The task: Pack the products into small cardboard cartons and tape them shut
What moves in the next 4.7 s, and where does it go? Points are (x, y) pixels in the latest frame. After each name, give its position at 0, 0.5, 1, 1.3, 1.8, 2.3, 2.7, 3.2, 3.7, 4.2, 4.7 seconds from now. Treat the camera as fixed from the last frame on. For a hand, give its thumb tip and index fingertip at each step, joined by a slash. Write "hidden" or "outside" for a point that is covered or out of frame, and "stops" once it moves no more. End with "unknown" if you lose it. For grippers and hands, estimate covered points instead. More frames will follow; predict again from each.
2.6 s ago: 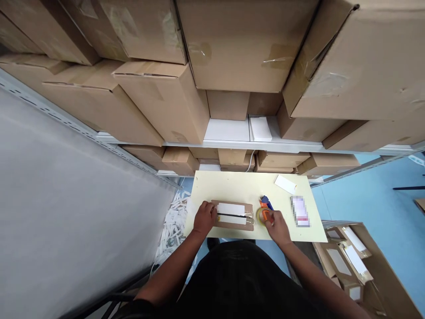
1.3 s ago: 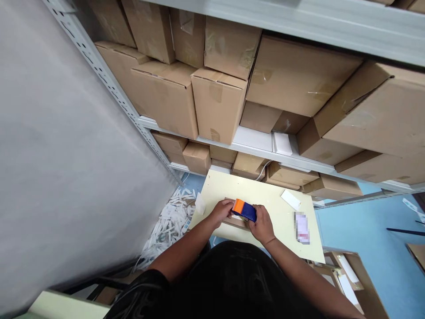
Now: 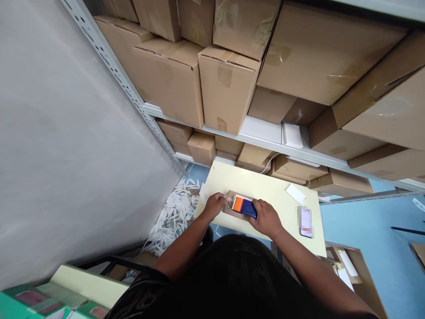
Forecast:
small brown cardboard carton: (238, 207) (238, 207) (239, 205) (244, 207) (252, 207) (252, 206) (249, 206) (251, 198) (252, 191) (251, 187) (251, 187)
blue and orange tape dispenser: (244, 207) (240, 207) (240, 202) (247, 203) (296, 221) (274, 216) (276, 224) (277, 218) (273, 220) (275, 218) (291, 218)
left hand: (226, 196)/(226, 201) (222, 197)/(223, 201) (232, 210)/(234, 195) (232, 208)/(234, 194) (233, 208)/(235, 194) (234, 207)/(236, 194) (232, 208)/(228, 191) unknown
right hand: (252, 216)/(251, 202) (247, 215)/(246, 202) (247, 212)/(247, 198) (255, 213)/(250, 196) (306, 231)/(296, 212) (278, 222)/(273, 209) (281, 225)/(280, 222) (270, 227)/(272, 215) (267, 190)/(266, 195) (277, 222)/(280, 221) (290, 228)/(294, 215)

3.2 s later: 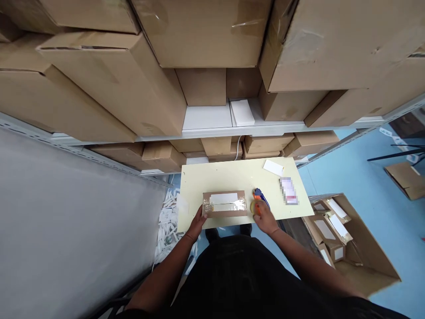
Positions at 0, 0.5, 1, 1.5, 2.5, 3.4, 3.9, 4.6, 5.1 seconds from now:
small brown cardboard carton: (225, 194) (227, 185) (226, 181) (226, 181) (226, 181) (225, 183) (222, 191) (227, 187) (223, 184)
blue and orange tape dispenser: (258, 202) (256, 206) (258, 202) (269, 199) (270, 212) (242, 213) (246, 194) (246, 216) (250, 191)
right hand: (255, 213)/(254, 200) (241, 178)/(243, 183) (262, 204)/(265, 201) (272, 208)/(273, 194) (271, 214)/(272, 208) (245, 214)/(246, 211) (246, 196)/(246, 193) (249, 219)/(246, 213) (253, 194)/(251, 192)

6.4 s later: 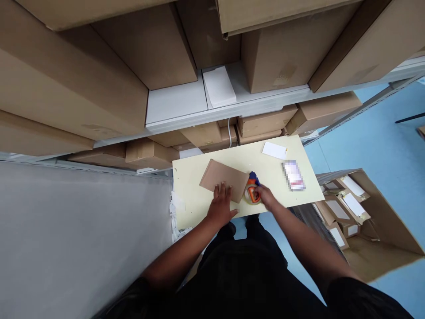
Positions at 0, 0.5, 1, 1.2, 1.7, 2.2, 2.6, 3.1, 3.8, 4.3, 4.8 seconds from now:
small brown cardboard carton: (224, 180) (222, 178) (227, 178) (227, 178) (226, 177) (225, 178) (225, 179) (224, 183) (224, 183) (225, 179) (230, 187)
blue and orange tape dispenser: (253, 189) (252, 202) (251, 173) (255, 195) (245, 211) (266, 198) (263, 181) (199, 114) (171, 100) stops
left hand: (236, 207)/(230, 185) (229, 194)/(220, 174) (229, 202)/(225, 182) (231, 200)/(226, 180) (231, 201)/(225, 181) (231, 201)/(225, 181) (231, 202)/(225, 181) (215, 221)/(212, 205) (201, 216)/(201, 204) (216, 168)/(215, 158) (210, 182)/(209, 190)
right hand: (253, 190)/(252, 190) (254, 202)/(250, 194) (254, 172)/(250, 167) (257, 197)/(255, 186) (242, 210)/(240, 204) (270, 200)/(269, 191) (268, 184)/(266, 175) (198, 118)/(198, 108) (212, 140)/(214, 138) (237, 197)/(235, 200) (249, 170)/(249, 178)

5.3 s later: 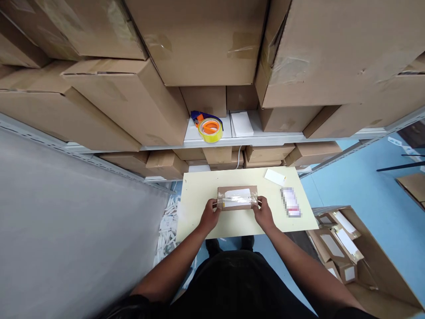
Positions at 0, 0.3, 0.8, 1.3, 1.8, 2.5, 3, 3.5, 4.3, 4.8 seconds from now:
white adhesive label: (275, 176) (275, 176) (275, 176) (275, 176) (279, 177) (279, 176) (272, 170) (260, 173) (265, 172) (274, 175)
left hand: (219, 204)/(218, 201) (219, 205)/(218, 200) (216, 215)/(218, 213) (273, 185)/(273, 187) (278, 181)/(280, 180) (280, 179)/(278, 179) (267, 161)/(263, 162) (259, 169)/(258, 170) (273, 163)/(267, 170) (260, 178)/(258, 182)
right hand: (254, 202)/(256, 197) (253, 203)/(255, 196) (257, 222)/(258, 217) (270, 215)/(268, 215) (283, 205)/(279, 205) (281, 202)/(278, 204) (279, 181)/(276, 178) (271, 177)/(269, 167) (268, 178)/(269, 168) (273, 178)/(271, 181)

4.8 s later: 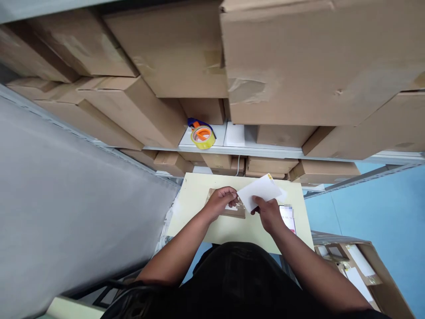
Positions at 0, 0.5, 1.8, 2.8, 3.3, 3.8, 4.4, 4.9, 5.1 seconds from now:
white adhesive label: (258, 192) (228, 206) (217, 205) (217, 209) (204, 212) (204, 213) (203, 214) (205, 210) (215, 211)
label backing paper: hidden hidden hidden (207, 200) (183, 216) (136, 223) (160, 207) hidden hidden
left hand: (237, 194)/(237, 197) (200, 208)/(201, 210) (212, 209)/(214, 213) (209, 213)/(209, 216) (171, 217)/(173, 219) (141, 223)/(140, 228) (158, 208)/(160, 205) (193, 209)/(196, 211) (200, 207)/(204, 207)
right hand: (253, 196)/(253, 199) (216, 211)/(220, 209) (217, 214)/(210, 209) (220, 208)/(218, 213) (213, 203)/(211, 208) (204, 206)/(203, 213) (203, 210)/(204, 215) (208, 211)/(211, 211) (221, 212)/(222, 211)

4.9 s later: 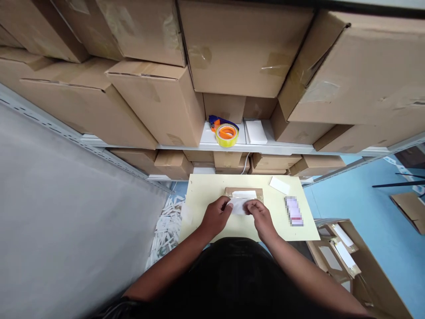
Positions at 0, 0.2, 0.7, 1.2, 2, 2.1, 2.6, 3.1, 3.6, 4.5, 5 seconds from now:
small brown cardboard carton: (244, 197) (244, 197) (241, 200) (240, 201) (292, 202) (308, 206) (368, 251) (332, 244) (332, 244) hidden hidden
white adhesive label: (238, 206) (247, 205) (242, 198) (243, 199) (310, 205) (334, 213) outside hidden hidden hidden hidden
left hand: (232, 204)/(232, 206) (239, 201)/(238, 202) (234, 194)/(231, 195) (231, 198)/(229, 195) (293, 198)/(288, 189) (318, 204)/(312, 193) (417, 252)/(404, 236) (359, 215)/(351, 210) (288, 199)/(285, 199) (277, 241)/(275, 240) outside
right hand: (248, 204)/(246, 205) (256, 204)/(253, 204) (252, 195)/(254, 196) (257, 198)/(256, 199) (336, 223)/(325, 218) (360, 234)/(347, 228) outside (401, 273)/(388, 272) (319, 221)/(313, 218) (300, 223)/(293, 220) (264, 248)/(259, 240)

